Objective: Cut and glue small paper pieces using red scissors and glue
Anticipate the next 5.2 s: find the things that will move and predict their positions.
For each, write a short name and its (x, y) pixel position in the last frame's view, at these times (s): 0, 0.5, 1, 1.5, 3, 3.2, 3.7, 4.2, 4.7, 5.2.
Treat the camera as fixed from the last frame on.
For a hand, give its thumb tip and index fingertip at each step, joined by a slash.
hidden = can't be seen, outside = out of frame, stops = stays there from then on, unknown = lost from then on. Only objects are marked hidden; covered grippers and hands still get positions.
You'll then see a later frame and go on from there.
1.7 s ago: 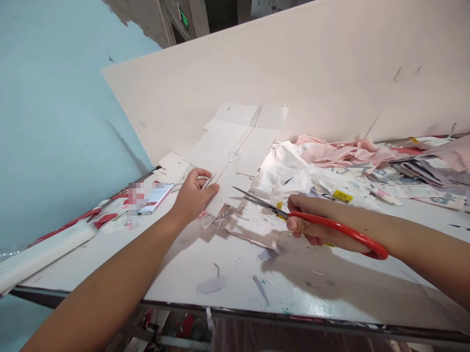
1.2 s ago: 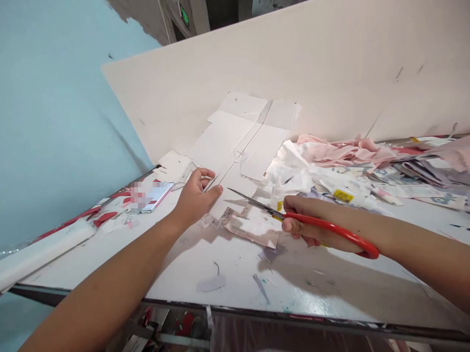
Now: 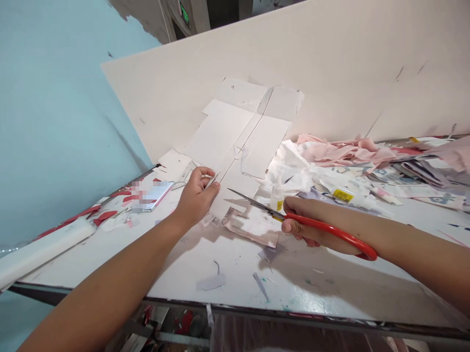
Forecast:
red and yellow scissors: (295, 220) (292, 223) (287, 223) (294, 221) (263, 206) (264, 205) (264, 206) (263, 205) (270, 204) (273, 214)
white cardboard sheet: (241, 144) (243, 138) (244, 135) (207, 135) (186, 150) (182, 147) (175, 143) (180, 146) (200, 153) (187, 156)
left hand: (218, 183)/(214, 177) (208, 182)/(212, 178) (211, 180)/(213, 179) (200, 174)/(200, 177) (214, 177)/(214, 177) (214, 177)/(212, 179) (214, 178)/(209, 179) (212, 177)/(208, 178) (215, 177)/(215, 177) (205, 172)/(203, 177)
right hand: (277, 227)/(296, 226) (276, 231)/(294, 229) (273, 233)/(291, 229) (280, 222)/(292, 225) (247, 199)/(261, 207) (248, 202)/(263, 211) (249, 205)/(264, 213) (248, 204)/(264, 212) (252, 203)/(272, 214) (253, 220)/(271, 215)

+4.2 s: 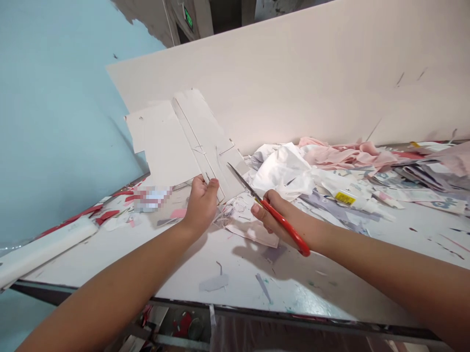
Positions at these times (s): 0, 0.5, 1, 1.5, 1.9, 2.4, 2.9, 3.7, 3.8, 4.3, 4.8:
red and yellow scissors: (267, 206) (275, 205) (278, 215) (315, 172) (311, 192) (323, 192) stops
white cardboard sheet: (185, 147) (205, 154) (192, 157) (199, 154) (212, 147) (227, 142) (234, 147) (229, 159) (221, 166) (213, 154) (218, 168)
small white and green cardboard scrap: hidden hidden hidden hidden hidden (269, 189) (268, 189) (263, 197) (262, 199) (265, 201) (260, 222)
left hand: (216, 178)/(212, 178) (219, 178)/(218, 178) (209, 172)/(207, 178) (218, 177)/(214, 181) (226, 182)/(223, 183) (233, 186)/(232, 185) (231, 184)/(232, 183) (235, 195)/(248, 193) (236, 191)/(250, 199) (240, 191)/(244, 191) unknown
right hand: (253, 205)/(268, 213) (256, 204)/(276, 215) (258, 221)/(275, 216) (306, 175)/(319, 171) (309, 181)/(315, 181) (260, 192)/(267, 210) (261, 191)/(267, 209) (255, 198)/(263, 216) (253, 199)/(263, 220) (259, 200)/(269, 220) (257, 226)/(267, 241)

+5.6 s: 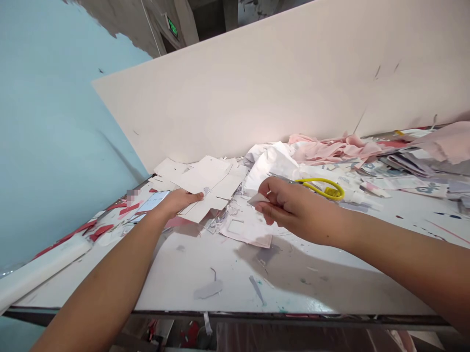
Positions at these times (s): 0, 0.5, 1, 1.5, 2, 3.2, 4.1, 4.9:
pale pink paper piece: (246, 224) (246, 224) (246, 224) (246, 224) (246, 224) (246, 224) (249, 234) (249, 235)
small white and green cardboard scrap: (258, 199) (264, 228) (266, 219) (261, 219) (257, 225) (256, 233) (251, 222) (251, 224)
left hand: (205, 195)/(196, 200) (234, 217)/(235, 209) (245, 235)/(250, 211) (243, 232)/(250, 213) (240, 226)/(252, 220) (244, 236)/(254, 225) (241, 221)/(246, 219) (239, 222)/(243, 210)
right hand: (259, 206)/(264, 204) (267, 230)/(268, 231) (272, 222)/(270, 218) (267, 220)/(260, 214) (262, 224)/(260, 225) (260, 231)/(258, 235) (260, 249)/(247, 223) (259, 248)/(247, 225)

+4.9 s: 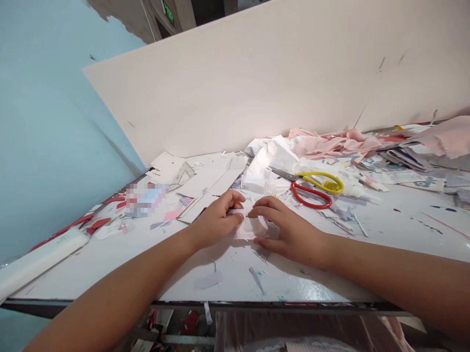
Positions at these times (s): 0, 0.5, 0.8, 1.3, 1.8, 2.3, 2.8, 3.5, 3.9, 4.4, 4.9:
red and yellow scissors: (305, 184) (305, 184) (305, 184) (305, 184) (302, 183) (311, 172) (302, 173) (283, 200) (282, 202) (282, 207) (282, 210)
pale pink paper piece: (250, 227) (252, 224) (247, 213) (244, 204) (221, 184) (221, 183) (215, 176) (212, 182) (215, 185) (217, 186) (218, 188)
small white and green cardboard scrap: (252, 216) (254, 216) (258, 209) (258, 208) (232, 183) (231, 182) (226, 176) (226, 181) (228, 182) hidden hidden
left hand: (239, 215)/(244, 203) (241, 216)/(246, 205) (238, 203)/(236, 191) (254, 228)/(256, 224) (229, 192)/(227, 207) (227, 191)/(224, 206) (224, 188)/(227, 201) (226, 192)/(228, 204) (228, 195)/(229, 207) (230, 195)/(231, 209) (232, 196)/(234, 207)
right hand: (259, 240)/(248, 218) (257, 225)/(251, 206) (260, 212)/(260, 212) (256, 213)/(263, 211) (297, 187)/(300, 185) (309, 179)/(317, 166) (288, 191)/(307, 167) (272, 215)/(287, 196) (271, 214)/(287, 200) (269, 215)/(285, 205) (267, 217)/(286, 210)

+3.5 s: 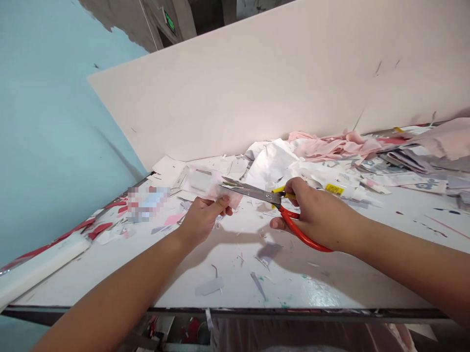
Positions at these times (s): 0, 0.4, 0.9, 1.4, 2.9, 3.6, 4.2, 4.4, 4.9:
red and yellow scissors: (283, 204) (282, 207) (283, 211) (283, 214) (285, 195) (285, 213) (283, 207) stops
pale pink paper piece: (213, 187) (216, 190) (218, 190) (219, 192) (231, 199) (257, 232) (236, 197) (238, 199) (239, 202)
small white and green cardboard scrap: (227, 186) (228, 187) hidden hidden (249, 207) (274, 243) hidden hidden hidden
left hand: (226, 197)/(229, 209) (228, 199)/(230, 211) (231, 200)/(232, 213) (233, 201)/(235, 211) (243, 215)/(238, 227) (259, 251)/(264, 245) (225, 193)/(225, 205) (226, 195)/(226, 205) (228, 199)/(229, 206)
right hand: (273, 219)/(288, 200) (272, 219)/(287, 204) (269, 219)/(286, 209) (268, 221)/(287, 214) (277, 209)/(284, 202) (262, 227)/(283, 208) (276, 224)/(293, 204) (277, 220)/(292, 206) (275, 219)/(290, 206)

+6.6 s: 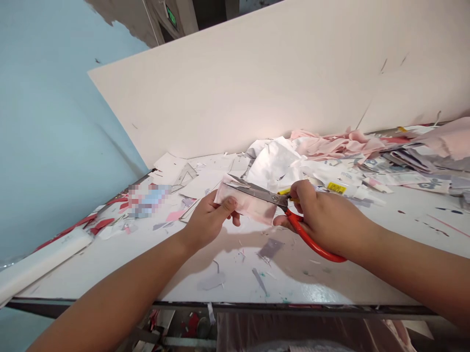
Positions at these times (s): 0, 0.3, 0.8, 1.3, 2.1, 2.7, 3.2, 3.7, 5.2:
left hand: (236, 197)/(237, 207) (237, 198)/(238, 208) (236, 198)/(238, 207) (235, 196)/(235, 200) (231, 198)/(229, 201) (234, 199)/(236, 192) (237, 200)/(237, 192) (238, 200)/(238, 193) (239, 203)/(238, 202)
right hand: (278, 213)/(292, 200) (277, 214)/(291, 202) (278, 211)/(294, 203) (276, 220)/(290, 188) (278, 220)/(288, 193) (280, 212)/(288, 192) (283, 212)/(288, 196) (279, 216)/(286, 197) (279, 217)/(292, 209)

